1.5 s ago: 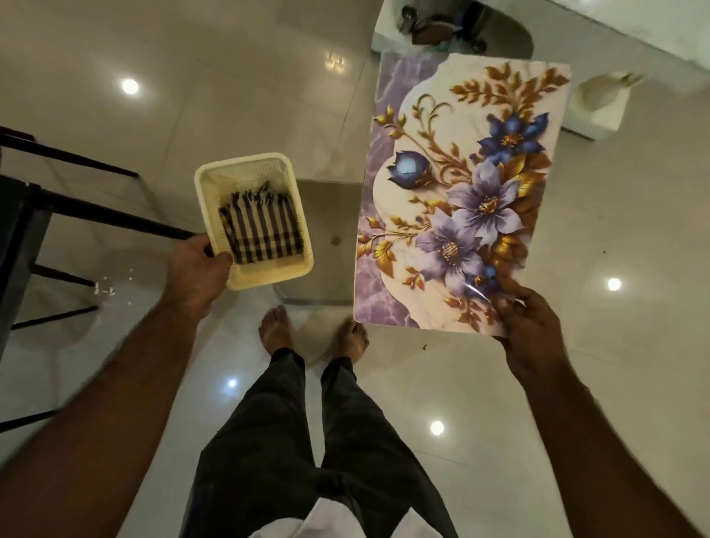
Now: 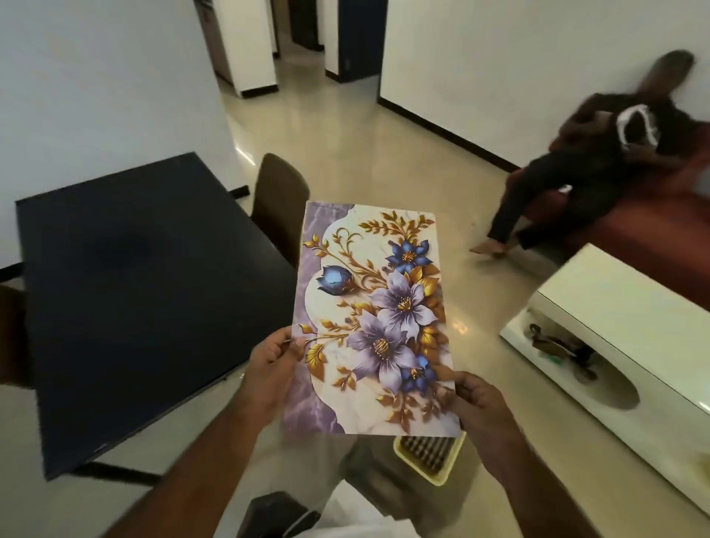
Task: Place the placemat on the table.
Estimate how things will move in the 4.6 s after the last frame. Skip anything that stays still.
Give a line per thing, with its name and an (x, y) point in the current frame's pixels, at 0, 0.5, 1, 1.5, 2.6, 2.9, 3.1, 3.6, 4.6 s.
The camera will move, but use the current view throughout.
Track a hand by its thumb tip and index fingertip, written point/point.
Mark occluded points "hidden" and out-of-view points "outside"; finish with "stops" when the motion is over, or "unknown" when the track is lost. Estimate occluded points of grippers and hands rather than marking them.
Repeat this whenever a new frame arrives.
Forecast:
purple floral placemat: (371, 315) (202, 300) (153, 280) (144, 294) (168, 257) (198, 234) (206, 221) stops
left hand: (304, 340)/(314, 335) (123, 348)/(134, 342) (108, 324)/(106, 322) (116, 335)/(113, 345) (118, 291)/(119, 290) (152, 261)/(153, 257) (164, 241)/(163, 244) (172, 244)/(168, 249) (170, 242)/(167, 247)
right hand: (438, 389)/(434, 382) (273, 314)/(278, 307) (209, 265)/(216, 262) (196, 280)/(195, 275) (224, 255)/(226, 254) (243, 224)/(245, 227) (247, 213)/(250, 215) (251, 222)/(255, 223) (250, 221)/(255, 223)

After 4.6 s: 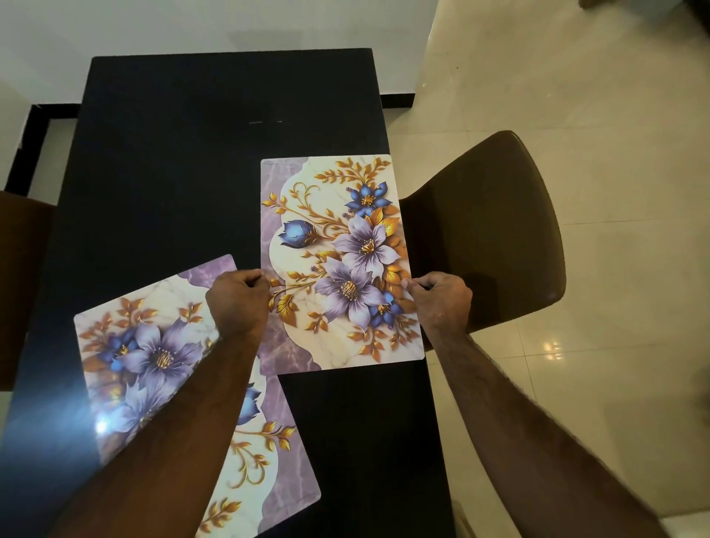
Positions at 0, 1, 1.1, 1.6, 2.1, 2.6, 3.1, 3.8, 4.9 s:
purple floral placemat: (191, 397) (201, 399) (204, 399) (204, 395) (199, 396) (185, 405) (155, 414) (125, 269) (152, 281)
left hand: (262, 273)/(256, 272) (142, 516)/outside (146, 520)/outside (134, 519)/(112, 531) (147, 510)/(133, 519) outside/(104, 522) outside/(39, 519) outside (29, 328)/(27, 327)
right hand: (407, 281)/(414, 286) (282, 457)/(309, 420) (265, 467)/(299, 430) (258, 460)/(293, 442) (194, 490)/(246, 459) (197, 487)/(235, 470) (207, 448)/(215, 449) (175, 308)/(186, 302) (193, 315)/(209, 312)

